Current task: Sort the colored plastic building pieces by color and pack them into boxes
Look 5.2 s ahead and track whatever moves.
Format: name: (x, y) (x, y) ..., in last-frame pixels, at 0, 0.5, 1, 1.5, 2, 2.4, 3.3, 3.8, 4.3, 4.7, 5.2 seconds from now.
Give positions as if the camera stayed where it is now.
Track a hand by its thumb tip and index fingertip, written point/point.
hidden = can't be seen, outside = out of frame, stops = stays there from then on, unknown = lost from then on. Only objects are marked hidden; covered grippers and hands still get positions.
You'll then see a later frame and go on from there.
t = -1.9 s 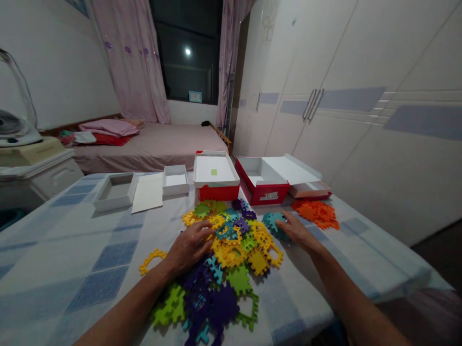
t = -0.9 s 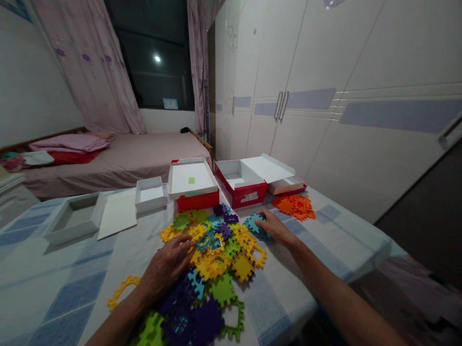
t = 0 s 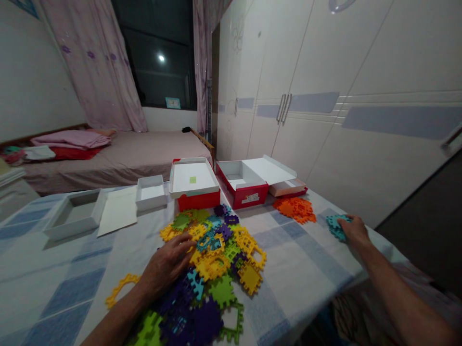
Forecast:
small bunch of teal building pieces: hidden hidden hidden hidden hidden hidden (207, 235) (207, 235) (207, 240) (209, 240) (247, 213)
left hand: (191, 253)/(196, 246) (190, 251)/(197, 245) (193, 253)/(202, 243) (187, 244)/(187, 251) (186, 245)/(187, 251) (202, 289)/(199, 270) (182, 244)/(187, 239) (194, 265)/(193, 248) (187, 260)/(193, 247) (188, 257)/(192, 247) (187, 256)/(190, 253)
right hand: (338, 219)/(340, 218) (275, 234)/(270, 220) (236, 232)/(229, 217) (214, 219)/(215, 217) (224, 214)/(224, 214) (218, 245)/(214, 236) (218, 216)/(213, 215) (218, 224)/(215, 219) (214, 232)/(205, 232) (214, 236)/(207, 238) (250, 213)/(246, 209)

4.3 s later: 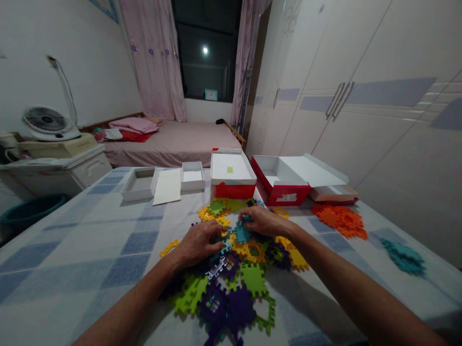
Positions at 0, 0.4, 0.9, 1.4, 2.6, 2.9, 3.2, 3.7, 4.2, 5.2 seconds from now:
small bunch of teal building pieces: (243, 230) (244, 230) (289, 212) hidden (385, 237) stops
yellow square frame piece: hidden hidden hidden (380, 249) (369, 243) (361, 241) (352, 240) (299, 240) stops
handful of teal building pieces: hidden hidden (240, 228) (240, 228) (240, 228) (240, 228) (240, 228) (240, 228) (226, 225) (230, 221)
left hand: (222, 243)/(228, 233) (223, 240)/(226, 233) (223, 240)/(225, 238) (226, 241)/(222, 239) (225, 233)/(221, 230) (225, 232)/(220, 230) (225, 231)/(221, 229) (223, 231)/(224, 229) (216, 216)/(213, 220) (218, 216)/(220, 215)
right hand: (249, 224)/(239, 222) (248, 228)/(240, 228) (289, 213)/(285, 208) unknown

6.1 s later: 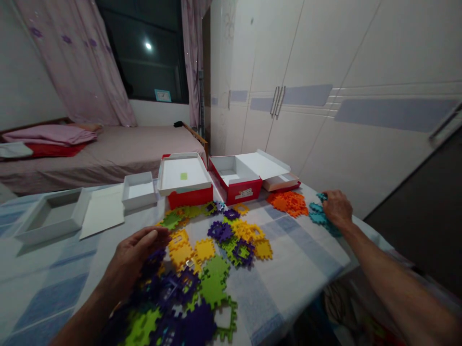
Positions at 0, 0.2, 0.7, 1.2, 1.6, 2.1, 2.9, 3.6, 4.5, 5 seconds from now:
handful of teal building pieces: (322, 204) (318, 210) (312, 213) hidden hidden hidden hidden hidden hidden hidden
bunch of teal frame pieces: hidden hidden hidden outside outside outside outside outside (175, 270) (164, 262)
pile of mixed-color building pieces: (193, 272) (193, 272) (192, 271) (189, 270) (191, 270) (195, 268) (189, 270) (189, 266) stops
left hand: (160, 231)/(165, 232) (148, 227)/(154, 228) outside/(235, 335) (169, 258)/(176, 248) (151, 267)/(157, 251) (142, 259)/(151, 251) (170, 343)/(186, 297) (148, 325)/(162, 280) (145, 273)/(147, 268) (147, 264)/(150, 253)
right hand: (327, 199)/(322, 195) (321, 205)/(319, 203) (257, 248)/(250, 221) (216, 235)/(209, 222) (178, 296)/(167, 285) (180, 268)/(175, 266) (191, 243)/(191, 236) outside/(155, 332) (182, 266)/(176, 261) (174, 256)/(173, 258)

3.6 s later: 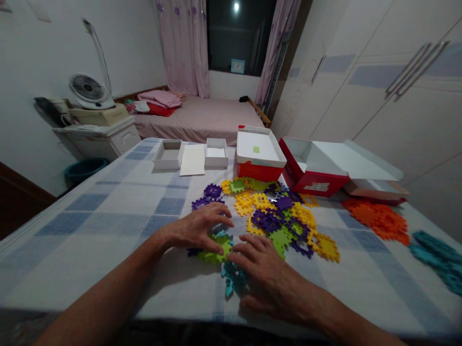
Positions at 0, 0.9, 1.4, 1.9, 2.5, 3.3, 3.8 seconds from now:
bunch of teal frame pieces: (235, 276) (254, 226) (243, 216) (416, 239) (435, 254) hidden hidden
left hand: (223, 253)/(233, 228) (226, 217)/(226, 214) (229, 211)/(229, 204) (224, 204)/(220, 200) (213, 195)/(212, 192) (215, 199)/(214, 193) (215, 198)/(215, 193)
right hand: (241, 301)/(227, 261) (255, 225)/(249, 219) (247, 214)/(244, 216) (412, 233)/(408, 226) (358, 226)/(354, 213) (285, 190)/(283, 187) (282, 193)/(282, 189)

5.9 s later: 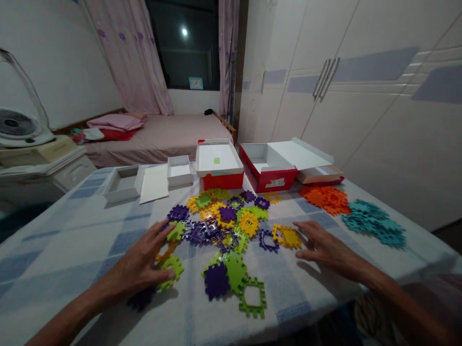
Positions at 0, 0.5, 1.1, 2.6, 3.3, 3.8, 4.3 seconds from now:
stack of yellow building pieces: (287, 236) (256, 225) (260, 227) (278, 234) (297, 201) (293, 201) (293, 201)
pile of mixed-color building pieces: (217, 240) (218, 237) (220, 229) (215, 233) stops
left hand: (173, 269)/(176, 227) (198, 264)/(194, 226) (209, 246)/(206, 216) (179, 213)/(179, 209) stops
right hand: (297, 249)/(291, 224) (262, 272)/(255, 238) (244, 250)/(239, 228) (278, 234)/(275, 224) (294, 200)/(296, 194) (263, 206)/(258, 202) (272, 202)/(266, 199)

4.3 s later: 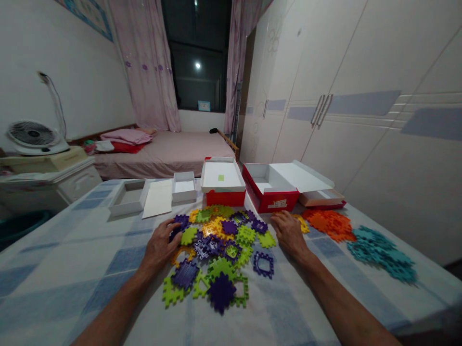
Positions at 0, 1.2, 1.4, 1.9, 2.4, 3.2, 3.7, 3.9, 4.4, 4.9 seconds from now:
solid purple square piece: (229, 227) (226, 231) (227, 231) (247, 231) (248, 233) (251, 237) stops
bunch of yellow building pieces: hidden (210, 230) (210, 230) (210, 230) (216, 229) (232, 226) (242, 224) (277, 215) (280, 223) (280, 221)
right hand: (275, 224)/(268, 221) (236, 234)/(234, 236) (227, 235)/(221, 220) (241, 236)/(241, 226) (218, 233)/(226, 227) unknown

